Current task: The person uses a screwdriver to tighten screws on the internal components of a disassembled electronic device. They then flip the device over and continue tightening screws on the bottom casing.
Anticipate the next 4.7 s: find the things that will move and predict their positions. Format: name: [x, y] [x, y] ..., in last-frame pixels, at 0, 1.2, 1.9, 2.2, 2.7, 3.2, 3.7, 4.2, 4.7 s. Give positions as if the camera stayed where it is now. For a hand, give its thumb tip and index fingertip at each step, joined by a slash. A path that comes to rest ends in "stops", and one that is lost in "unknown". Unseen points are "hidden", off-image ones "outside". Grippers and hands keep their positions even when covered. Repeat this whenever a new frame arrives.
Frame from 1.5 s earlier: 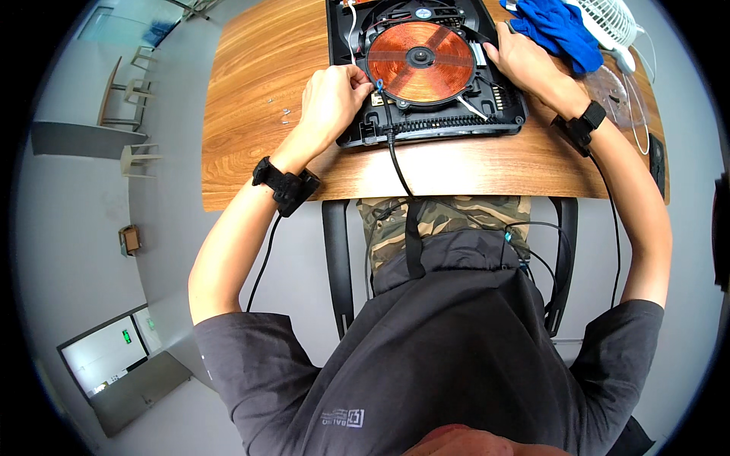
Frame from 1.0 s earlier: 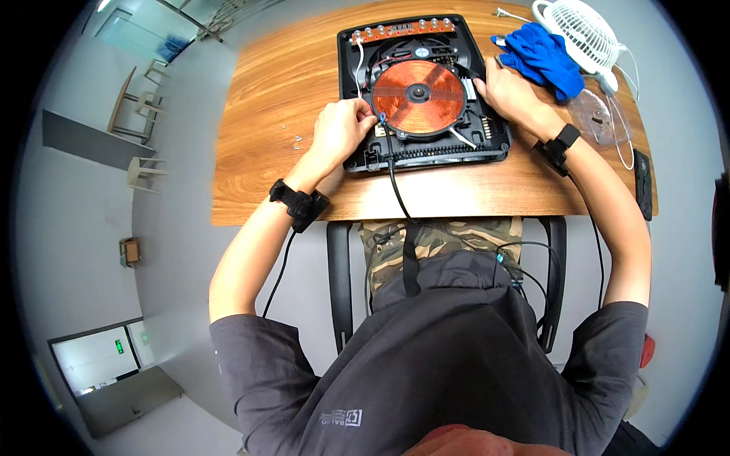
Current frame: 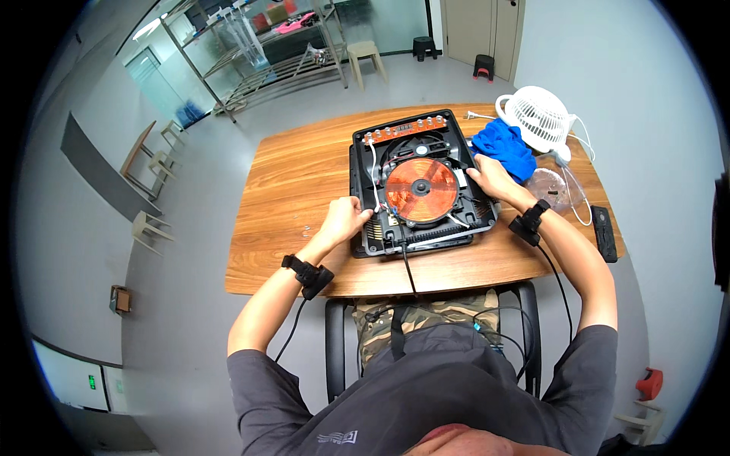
black induction cooker base with copper coil: [421, 182] [456, 161] [373, 174] [355, 185] [355, 199] [357, 203] [367, 191] [415, 186] [406, 189]
black power cord: [408, 270] [446, 273] [395, 285] [397, 279] [394, 278] [394, 280] [398, 275] [424, 270] [419, 268]
left hand: [372, 212]/[356, 218] [421, 145]/[423, 150] [335, 127]/[346, 134] [312, 165]/[308, 180] [317, 193]/[301, 193] [321, 199]/[303, 203] [332, 192]/[311, 190] [383, 186]/[354, 183] [371, 189]/[343, 187]
right hand: [468, 171]/[475, 168] [472, 110]/[476, 107] [353, 114]/[388, 129] [402, 154]/[431, 172] [398, 172]/[422, 193] [390, 174]/[410, 193] [398, 163]/[411, 178] [449, 156]/[457, 174] [435, 163]/[446, 174]

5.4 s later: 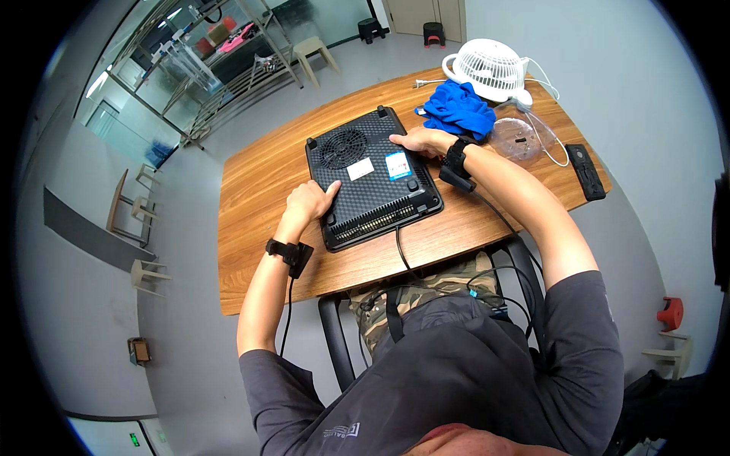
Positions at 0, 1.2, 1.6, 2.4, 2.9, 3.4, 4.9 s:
black power cord: [401, 251] [420, 253] [432, 249] [435, 250] [424, 254] [425, 254] [430, 238]
left hand: [339, 182]/[310, 190] [418, 234]/[407, 244] [431, 229]/[422, 241] [436, 230]/[427, 242] [427, 234]/[420, 245] [428, 231]/[421, 241] [350, 179]/[347, 169]
right hand: [390, 139]/[409, 149] [385, 136]/[406, 146] [384, 135]/[401, 150] [385, 138]/[403, 148] [382, 136]/[403, 155] [383, 138]/[403, 145] [382, 138]/[392, 126]

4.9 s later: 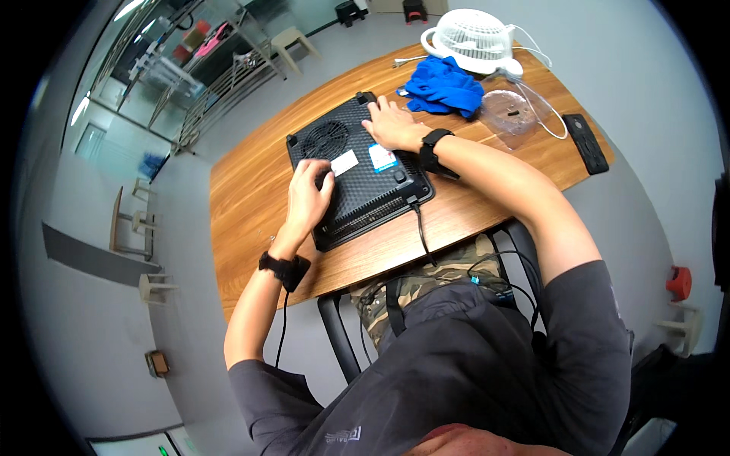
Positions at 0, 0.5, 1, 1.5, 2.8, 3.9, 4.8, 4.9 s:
screwdriver with stars-and-stripes handle: hidden [391, 129] [391, 129] [391, 129] [391, 129] [404, 148] [402, 140] [401, 139]
left hand: [333, 175]/[329, 164] [335, 181]/[326, 157] [336, 185]/[329, 161] [321, 162]/[299, 149] unknown
right hand: [364, 125]/[375, 111] [366, 132]/[370, 113] [371, 135]/[374, 115] [356, 119]/[372, 98] [350, 125]/[358, 101] [422, 130]/[434, 108] [430, 140]/[440, 129] [430, 140]/[440, 129]

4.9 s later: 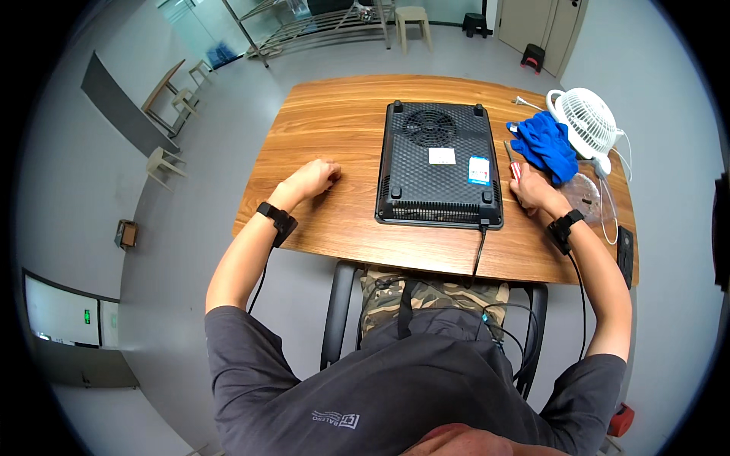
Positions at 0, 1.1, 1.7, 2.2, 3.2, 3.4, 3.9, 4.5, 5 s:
screwdriver with stars-and-stripes handle: [516, 170] [516, 166] [449, 137] [440, 155] [439, 163] [421, 172] [363, 190] [338, 196] [337, 196]
small metal screw: hidden hidden [390, 138] [394, 142] [403, 173] [390, 190] [377, 213] hidden hidden
left hand: [331, 182]/[335, 177] [345, 168]/[348, 165] [387, 138]/[389, 137] [388, 142]/[391, 140] [399, 174]/[403, 164] [385, 170]/[394, 151] [393, 187]/[402, 170] [390, 189]/[395, 172] [384, 192]/[391, 176]
right hand: [513, 181]/[524, 176] [520, 174]/[529, 172] [469, 147]/[471, 135] [459, 161]/[460, 148] [453, 156]/[456, 137] [441, 162]/[442, 144] [405, 184]/[393, 164] [384, 186]/[379, 171] [380, 192]/[374, 174]

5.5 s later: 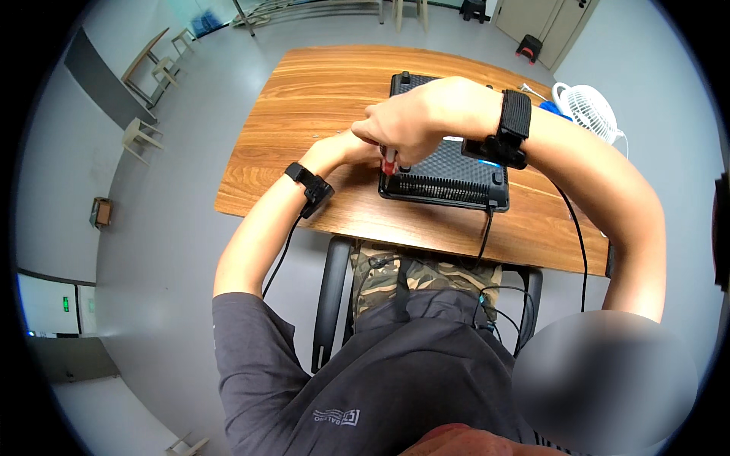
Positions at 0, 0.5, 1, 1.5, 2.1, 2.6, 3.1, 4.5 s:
right hand: [391, 156]/[386, 137] [377, 147]/[399, 133] [372, 135]/[379, 131] [378, 146]/[370, 131] [378, 150]/[365, 129] [374, 145]/[395, 145] [376, 141]/[389, 141] [381, 149]/[394, 151]

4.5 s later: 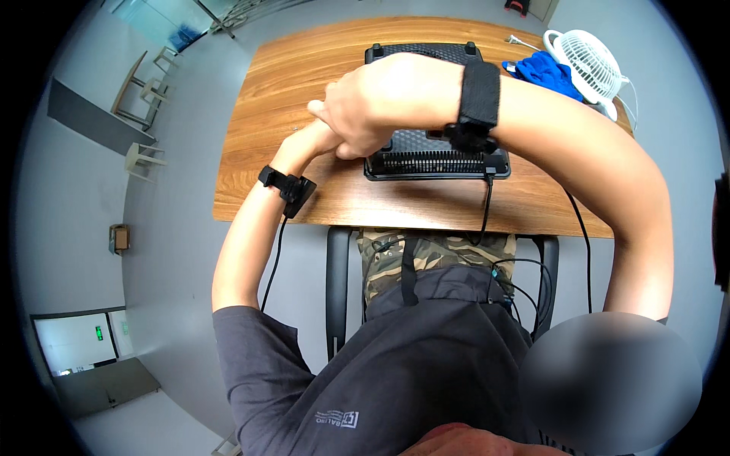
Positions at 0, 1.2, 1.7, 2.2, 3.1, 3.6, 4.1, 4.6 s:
left hand: [374, 130]/[375, 120] [373, 131]/[375, 120] [373, 131]/[375, 119] [375, 130]/[377, 118] [372, 134]/[375, 119] [374, 134]/[377, 119] [372, 130]/[375, 114] [303, 152]/[305, 143]
right hand: [352, 132]/[369, 131] [344, 128]/[343, 124] [350, 131]/[351, 126] [349, 131]/[358, 132] [355, 135]/[374, 128] [360, 141]/[363, 131] [370, 138]/[378, 130] [369, 140]/[368, 136]

